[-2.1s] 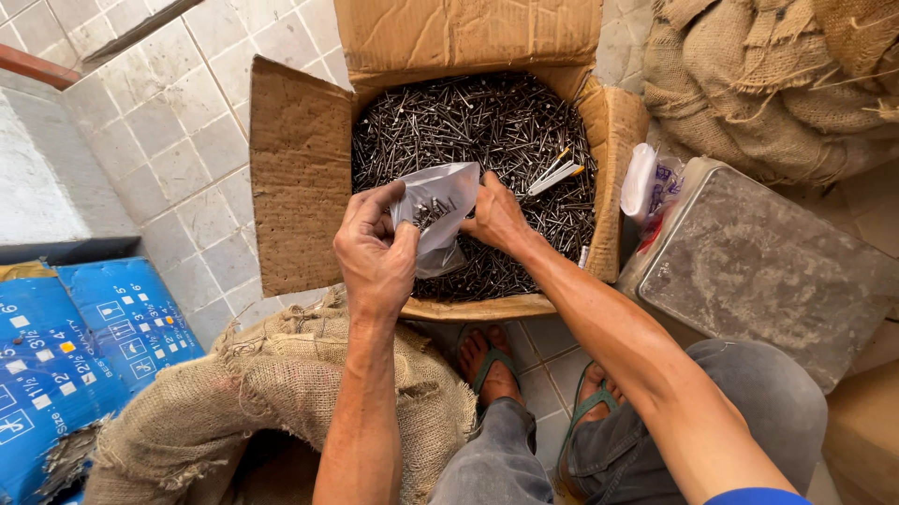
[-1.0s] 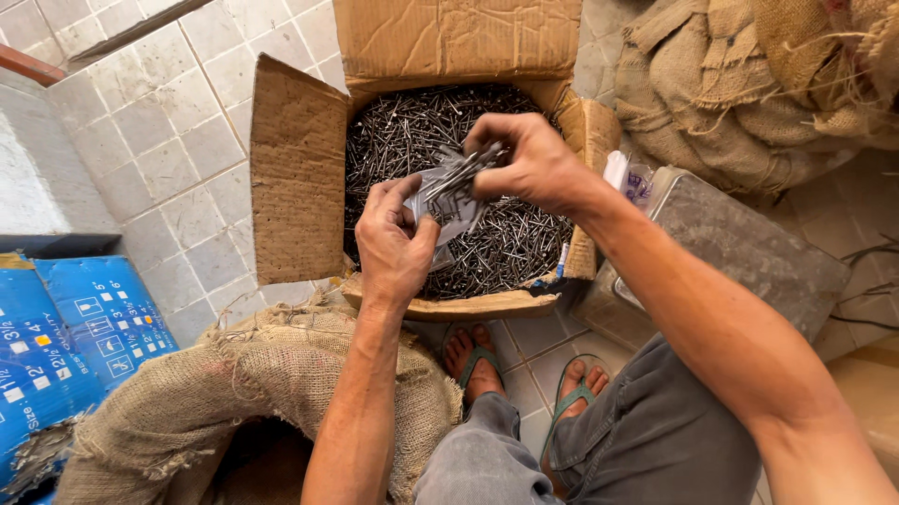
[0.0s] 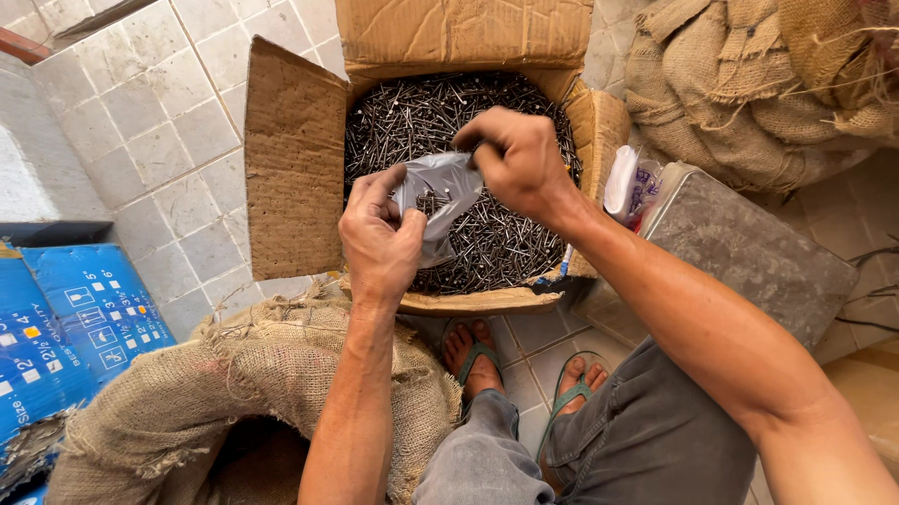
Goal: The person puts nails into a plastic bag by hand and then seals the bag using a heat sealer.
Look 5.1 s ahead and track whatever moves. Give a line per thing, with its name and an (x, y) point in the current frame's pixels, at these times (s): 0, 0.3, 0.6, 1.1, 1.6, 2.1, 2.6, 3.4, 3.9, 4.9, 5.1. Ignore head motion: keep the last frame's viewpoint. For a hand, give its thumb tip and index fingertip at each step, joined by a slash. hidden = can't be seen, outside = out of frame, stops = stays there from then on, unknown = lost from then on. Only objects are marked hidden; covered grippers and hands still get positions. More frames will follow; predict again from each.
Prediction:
handful of nails: hidden hidden hidden hidden hidden hidden hidden (464, 165) (448, 199) hidden hidden
left hand: (407, 217)/(403, 168) (403, 219)/(398, 171) (409, 219)/(406, 172) (409, 218)/(407, 171) (409, 220)/(407, 173) (412, 221)/(411, 173) (417, 221)/(416, 173) (424, 217)/(419, 170) (428, 220)/(424, 171) (402, 220)/(396, 171) (402, 221)/(397, 172)
right hand: (484, 149)/(457, 153) (489, 241)/(475, 197) (520, 267)/(481, 221) (515, 250)/(492, 242) (512, 240)/(496, 241) (508, 241)/(493, 240) (507, 232)/(493, 235) (472, 178)/(466, 144) (457, 207)/(429, 187) (471, 289)/(456, 216) (478, 278)/(462, 226)

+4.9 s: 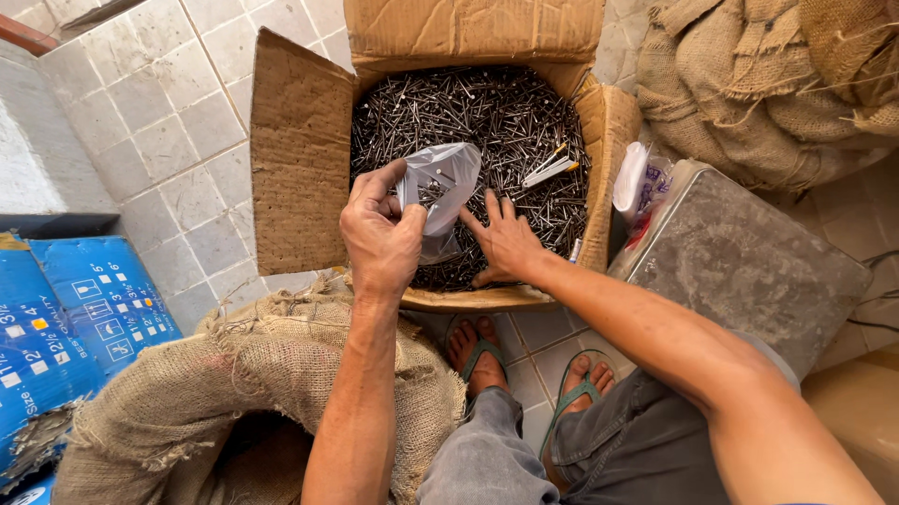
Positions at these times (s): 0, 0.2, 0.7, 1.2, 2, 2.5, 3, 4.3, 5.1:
handful of nails: hidden hidden hidden hidden hidden (484, 233) (506, 131) (452, 197) hidden
left hand: (409, 214)/(404, 164) (409, 215)/(404, 165) (412, 215)/(407, 165) (413, 215)/(409, 165) (415, 215)/(412, 167) stops
right hand: (477, 285)/(463, 211) (484, 274)/(469, 221) (490, 262)/(472, 215) (489, 280)/(468, 219) (495, 270)/(479, 236) (497, 249)/(486, 229) (505, 151)/(509, 129) (476, 192)/(431, 182) (483, 271)/(472, 209)

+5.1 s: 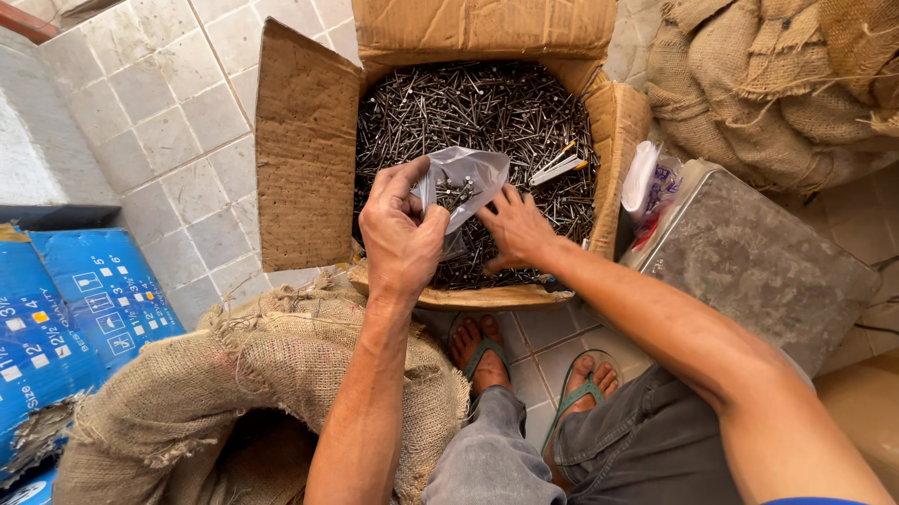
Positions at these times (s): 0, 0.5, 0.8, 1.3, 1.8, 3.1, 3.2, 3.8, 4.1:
right hand: (487, 269)/(476, 207) (480, 266)/(474, 216) (489, 257)/(478, 219) (505, 242)/(483, 215) (496, 228)/(471, 215) (480, 212)/(485, 210) stops

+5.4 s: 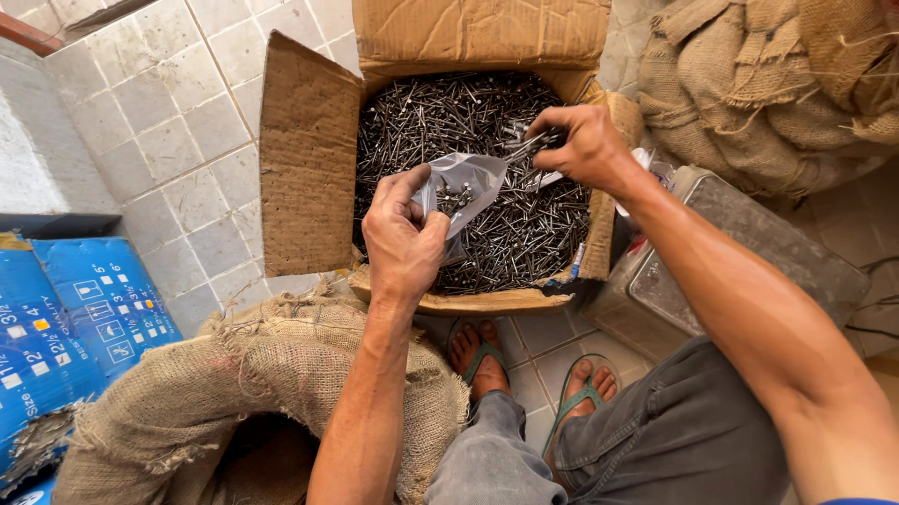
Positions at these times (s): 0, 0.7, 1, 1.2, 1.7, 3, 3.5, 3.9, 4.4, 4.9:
clear plastic bag: (458, 198) (451, 203) (455, 208) (455, 208) (429, 216) outside (753, 281) (752, 281) (752, 278) (803, 288)
handful of nails: (531, 146) (455, 190) (460, 206) hidden hidden hidden hidden hidden hidden hidden
left hand: (429, 218)/(427, 169) (437, 217)/(432, 169) (438, 219)/(436, 170) (432, 218)/(430, 169) (420, 213)/(417, 179) outside (743, 255)/(709, 262) (712, 251)/(676, 243) (742, 256)/(703, 230) (851, 293)/(821, 290)
right hand: (532, 158)/(525, 141) (473, 204)/(452, 196) (475, 208)/(445, 199) (486, 210)/(456, 204) (457, 203)/(450, 217) (893, 316)/(845, 274) (786, 282)/(790, 296) (826, 316)/(828, 323) (821, 310)/(823, 315) (823, 302)/(821, 304)

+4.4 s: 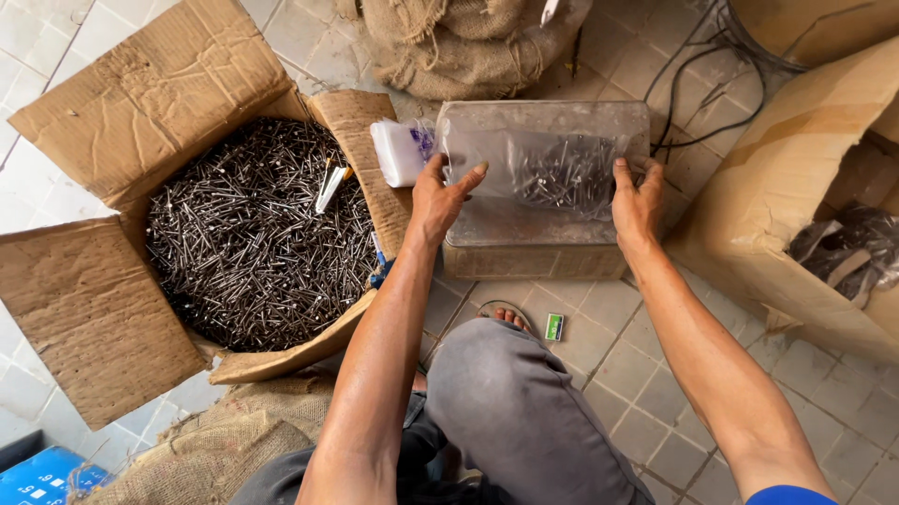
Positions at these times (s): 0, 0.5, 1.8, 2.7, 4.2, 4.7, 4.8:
clear plastic bag: (541, 168) (567, 156) (537, 162) (501, 137) (479, 182) (466, 181) (467, 183)
left hand: (492, 165)/(466, 158) (558, 151)/(544, 161) (498, 183)/(476, 181) (471, 116)/(485, 131) (441, 148)/(436, 159) (435, 147)/(434, 174) (434, 146)/(433, 175)
right hand: (623, 156)/(634, 158) (613, 151)/(621, 151) (573, 149)/(600, 144) (339, 263)/(351, 266) (518, 174)/(525, 176) (496, 158)/(501, 159) (516, 157)/(520, 161)

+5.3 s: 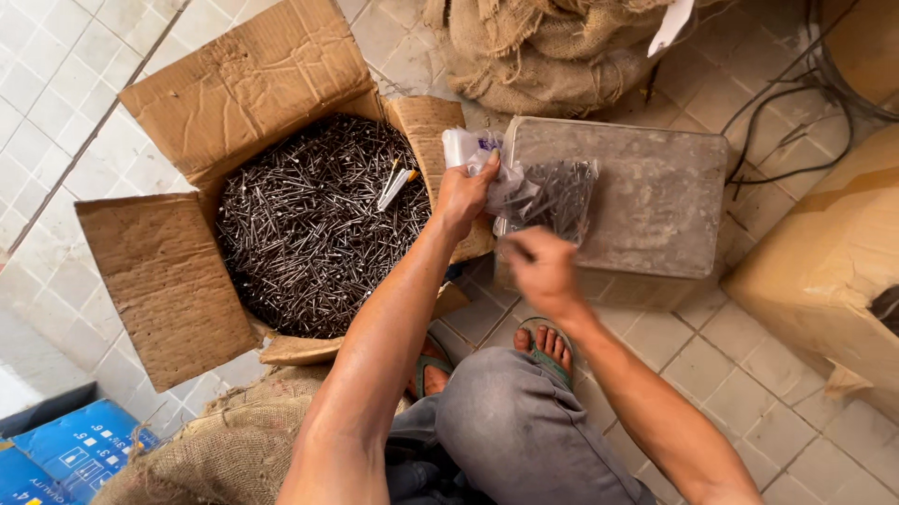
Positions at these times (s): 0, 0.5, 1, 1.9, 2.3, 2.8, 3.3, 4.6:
clear plastic bag: (541, 196) (608, 194) (614, 183) (627, 181) (633, 183) (639, 200) (631, 187) (613, 200)
left hand: (512, 152)/(510, 174) (617, 170)/(604, 176) (624, 191)/(630, 131) (601, 182)/(565, 173) (610, 189)/(574, 174) (595, 188)/(583, 172) (601, 189)/(611, 117) (591, 188)/(584, 162)
right hand: (502, 245)/(502, 246) (584, 219)/(611, 201) (633, 193)/(641, 188) (680, 186)/(712, 186) (695, 197)/(706, 179) (692, 216)/(712, 201) (663, 192)/(670, 186) (628, 225)/(655, 176)

